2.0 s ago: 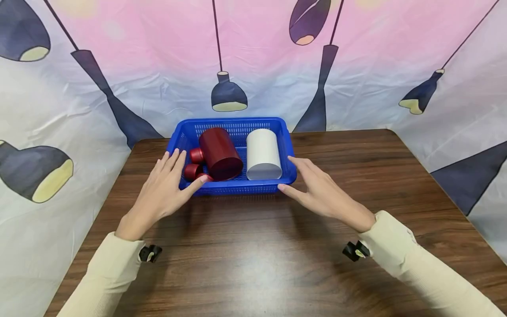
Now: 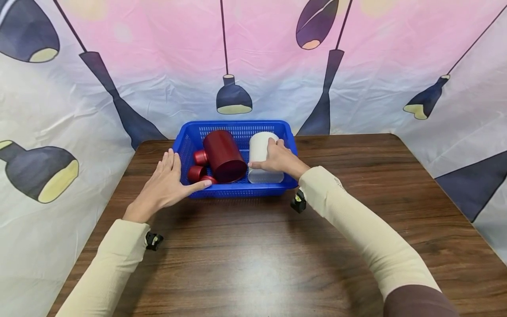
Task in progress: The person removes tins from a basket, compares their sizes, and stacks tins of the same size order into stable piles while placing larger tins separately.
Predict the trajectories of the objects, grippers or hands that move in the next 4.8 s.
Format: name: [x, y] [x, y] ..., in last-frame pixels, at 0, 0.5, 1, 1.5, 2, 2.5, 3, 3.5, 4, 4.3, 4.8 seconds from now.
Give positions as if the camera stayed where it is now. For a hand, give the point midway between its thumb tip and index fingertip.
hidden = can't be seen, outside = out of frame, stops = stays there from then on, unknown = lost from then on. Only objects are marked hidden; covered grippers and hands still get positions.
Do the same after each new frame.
large white tin: [265, 157] [264, 157] [261, 157] [260, 157] [261, 157] [260, 157] [264, 147] [275, 127] [301, 111] [315, 111] [327, 125]
right hand: [254, 151] [252, 149] [248, 148] [247, 147] [248, 147] [247, 147] [252, 134] [264, 113] [299, 98] [316, 102] [327, 120]

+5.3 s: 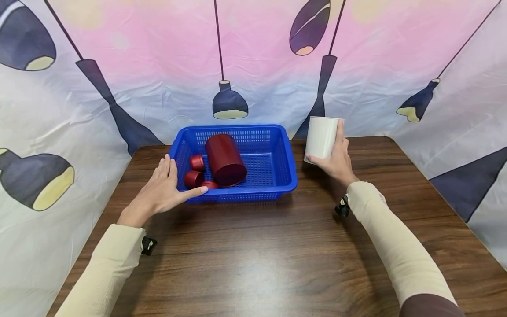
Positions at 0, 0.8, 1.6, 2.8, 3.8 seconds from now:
right hand: [319, 137] [316, 144] [318, 147] [319, 146] [322, 124]

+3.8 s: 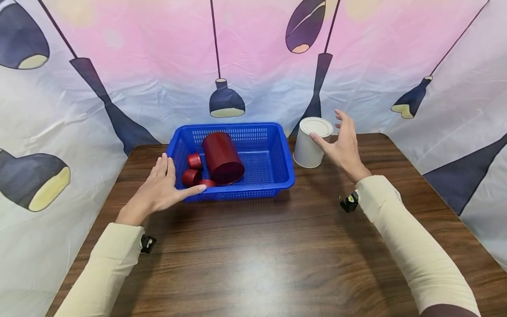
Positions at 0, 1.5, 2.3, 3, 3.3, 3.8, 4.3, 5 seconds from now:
large dark red tin: [223, 158] [223, 158] [223, 158] [219, 158] [218, 158] [219, 159] [221, 158] [227, 149]
right hand: [318, 121] [225, 129] [212, 143] [206, 147] [205, 148] [206, 149] [207, 149] [214, 138]

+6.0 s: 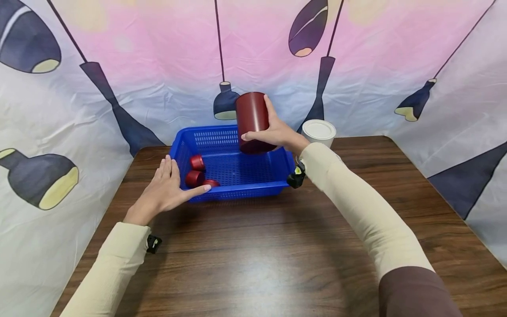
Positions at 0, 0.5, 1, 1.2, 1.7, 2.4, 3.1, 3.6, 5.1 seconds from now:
large dark red tin: [256, 122] [278, 107] [313, 97] [328, 98] [355, 107] [368, 120] [360, 137] [353, 142] [353, 146]
right hand: [248, 112] [275, 97] [314, 89] [330, 90] [359, 99] [371, 114] [356, 136] [349, 142] [350, 146]

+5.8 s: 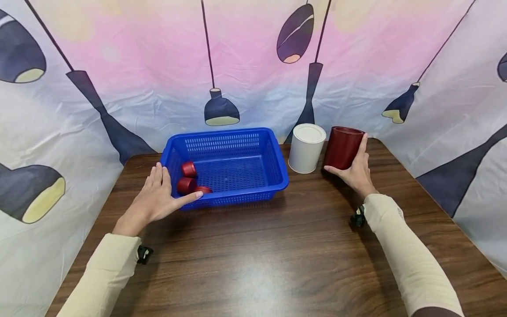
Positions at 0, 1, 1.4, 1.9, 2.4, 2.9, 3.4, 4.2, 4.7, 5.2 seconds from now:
right hand: [341, 151] [343, 153] [343, 153] [345, 156] [348, 146] [342, 131] [309, 123] [242, 143] [220, 160] [207, 177]

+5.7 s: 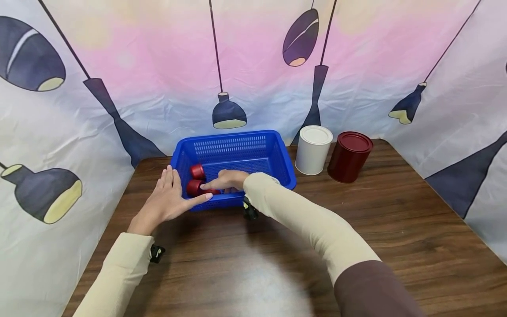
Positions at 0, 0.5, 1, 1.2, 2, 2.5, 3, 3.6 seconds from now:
small flat red tin: [212, 191] hidden hidden hidden [223, 190] [231, 177] [237, 168] [258, 149]
right hand: [205, 185] [202, 185] [201, 187] [203, 188] [211, 180] [222, 171] [228, 166] [251, 147]

